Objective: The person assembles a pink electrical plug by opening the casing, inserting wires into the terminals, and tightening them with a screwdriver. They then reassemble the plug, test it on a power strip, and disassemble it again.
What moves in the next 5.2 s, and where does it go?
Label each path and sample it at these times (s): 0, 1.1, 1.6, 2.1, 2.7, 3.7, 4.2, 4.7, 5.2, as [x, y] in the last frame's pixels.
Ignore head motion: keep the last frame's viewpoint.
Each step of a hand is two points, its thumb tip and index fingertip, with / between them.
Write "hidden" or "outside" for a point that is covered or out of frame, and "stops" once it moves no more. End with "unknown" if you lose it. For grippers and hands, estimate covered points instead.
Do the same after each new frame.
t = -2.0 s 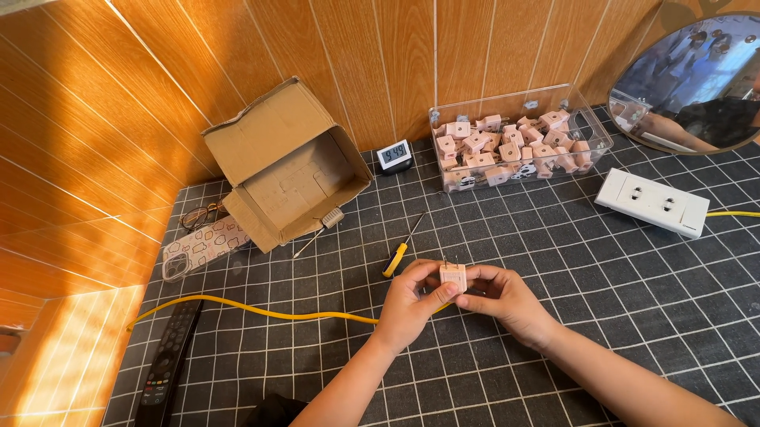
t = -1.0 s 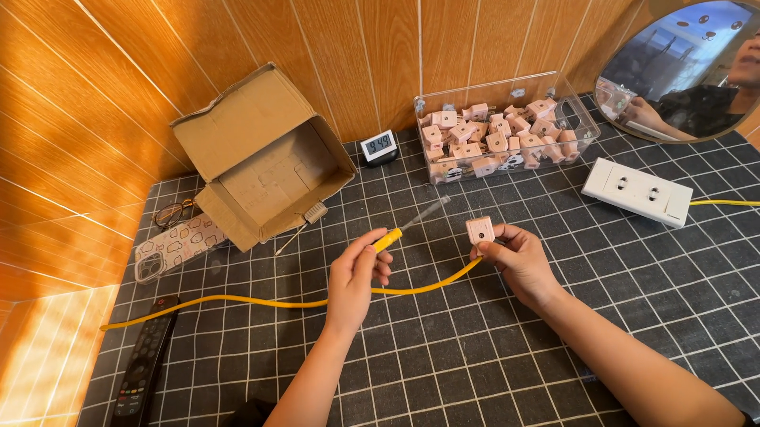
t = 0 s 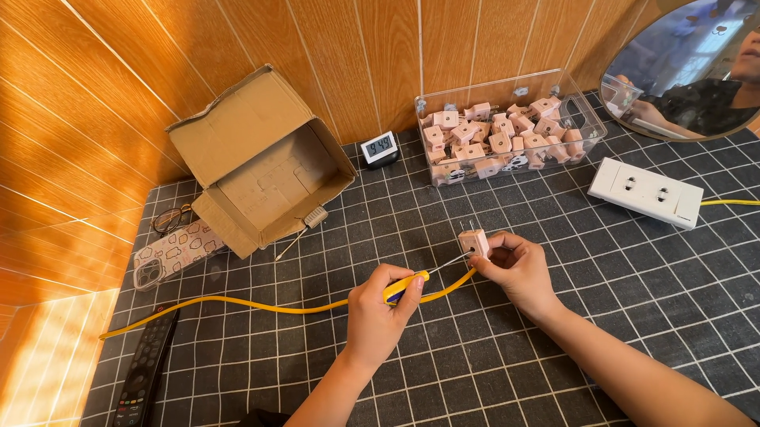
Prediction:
yellow-handled screwdriver: [422, 276] [424, 269] [426, 270] [427, 267] [426, 269] [424, 267] [427, 265] [427, 264] [423, 260]
left hand: [420, 282]/[414, 281] [422, 282]/[421, 266] [419, 277]/[418, 266] [420, 275]/[421, 263] [421, 281]/[427, 269] [418, 270]/[422, 261] [423, 269]/[423, 259] [423, 270]/[431, 256] [415, 267]/[419, 260]

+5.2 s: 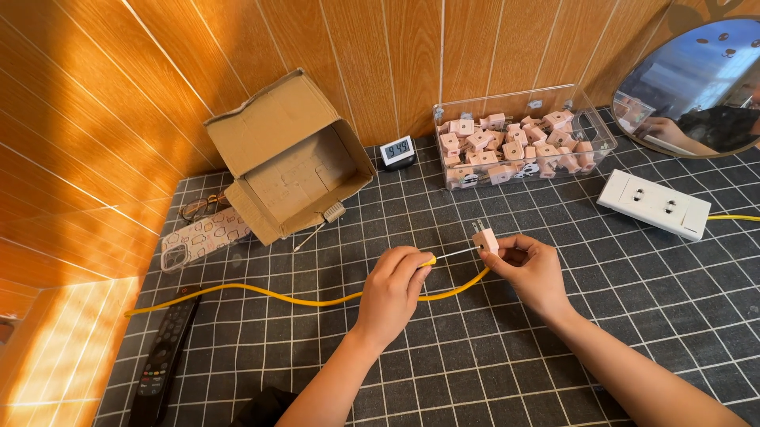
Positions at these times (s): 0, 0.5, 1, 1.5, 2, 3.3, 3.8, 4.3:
pink plug with yellow cord: [486, 242] [488, 243] [516, 272] [457, 292] [445, 286] stops
yellow-handled screwdriver: [433, 260] [405, 254] [398, 263] stops
white power strip: [653, 204] [653, 204] [653, 204] [653, 204] [603, 228] [468, 285] stops
left hand: [426, 266]/[430, 260] [409, 264]/[413, 253] [474, 328]/[481, 297] [456, 299]/[454, 278] [444, 287]/[439, 275] [454, 317]/[441, 250] [454, 317]/[444, 259] [452, 316]/[444, 260]
right hand: [481, 256]/[489, 249] [499, 239]/[482, 235] [511, 284]/[504, 272] [528, 246]/[546, 207] [603, 261]/[607, 208] [472, 322]/[467, 249] [472, 320]/[465, 262] [472, 319]/[462, 262]

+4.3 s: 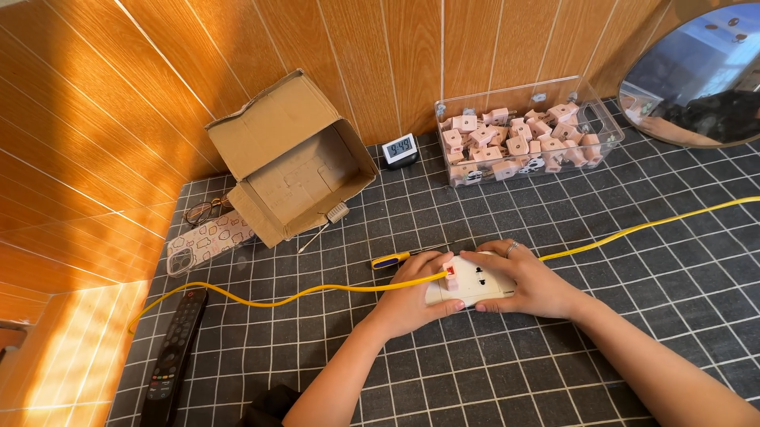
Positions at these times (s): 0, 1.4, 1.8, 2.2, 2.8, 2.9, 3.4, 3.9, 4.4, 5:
right hand: [479, 311]/[468, 254] [477, 312]/[466, 255] [476, 316]/[469, 238] [473, 312]/[465, 240] [473, 312]/[463, 248] [474, 311]/[460, 256] stops

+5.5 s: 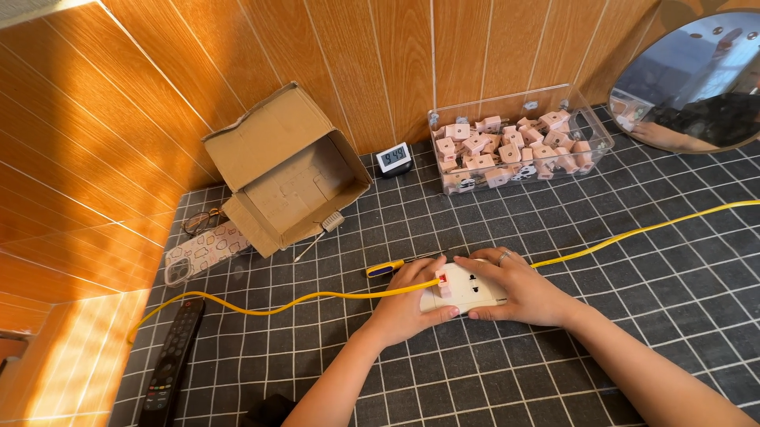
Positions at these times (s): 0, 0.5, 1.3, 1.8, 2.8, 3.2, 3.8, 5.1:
right hand: [470, 319]/[460, 261] [472, 319]/[464, 253] [475, 318]/[463, 260] [473, 316]/[459, 258] [471, 318]/[462, 246] [470, 318]/[466, 237] [473, 316]/[461, 253] [472, 316]/[459, 260]

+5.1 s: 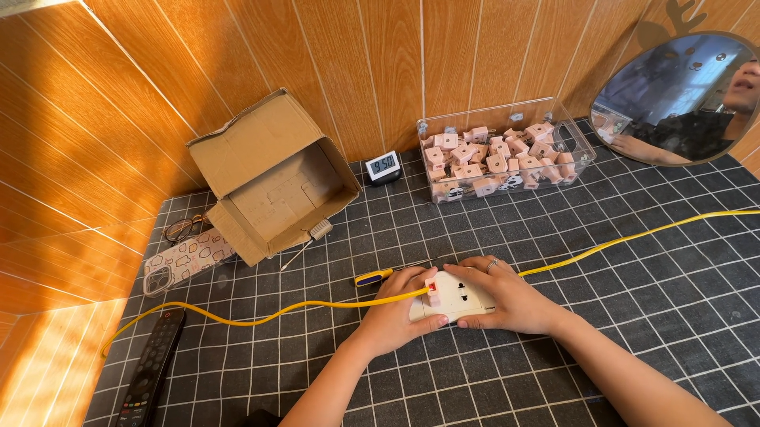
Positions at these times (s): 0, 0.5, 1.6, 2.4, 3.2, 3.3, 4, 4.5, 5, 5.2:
pink plug with yellow cord: [432, 292] [432, 292] [436, 291] [464, 287] stops
left hand: [443, 321]/[436, 271] [444, 322]/[438, 272] [445, 295]/[440, 289] [450, 319]/[440, 267] [450, 326]/[438, 266] [450, 327]/[437, 267] [449, 324]/[432, 257] [451, 324]/[432, 255] [452, 325]/[436, 257] [452, 325]/[438, 260]
right hand: [459, 325]/[447, 268] [460, 328]/[453, 251] [447, 338]/[439, 284] [462, 329]/[457, 249] [462, 329]/[453, 261] [462, 330]/[452, 262] [463, 331]/[456, 251] [463, 331]/[458, 247] [463, 330]/[456, 252] [461, 327]/[452, 265]

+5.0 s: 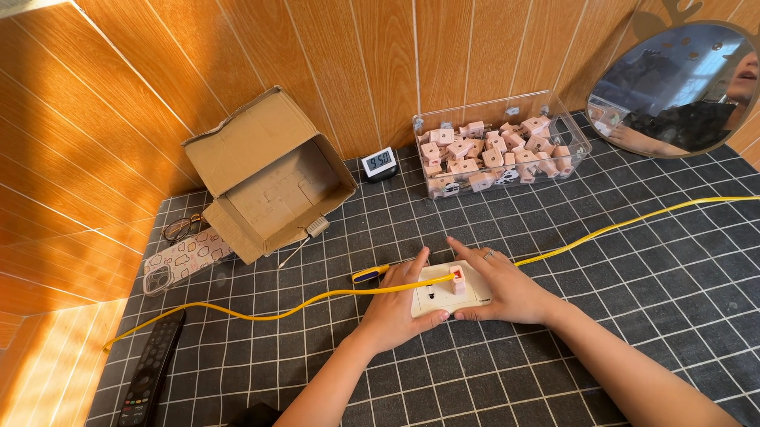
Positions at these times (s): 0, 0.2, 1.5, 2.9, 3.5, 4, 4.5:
pink plug with yellow cord: [457, 280] [457, 280] [454, 275] [443, 253] [446, 252] [459, 261] [467, 256]
yellow-handled screwdriver: [385, 268] [385, 268] [385, 268] [385, 268] [385, 268] [383, 255] [405, 255]
white power strip: [449, 288] [448, 289] [439, 293] [652, 240] stops
left hand: [445, 317]/[429, 251] [445, 318]/[431, 253] [461, 332]/[466, 285] [457, 306]/[442, 251] [456, 321]/[451, 264] [385, 266]/[388, 258] [388, 271]/[400, 254]
right hand: [456, 322]/[449, 245] [454, 320]/[445, 259] [454, 320]/[446, 271] unknown

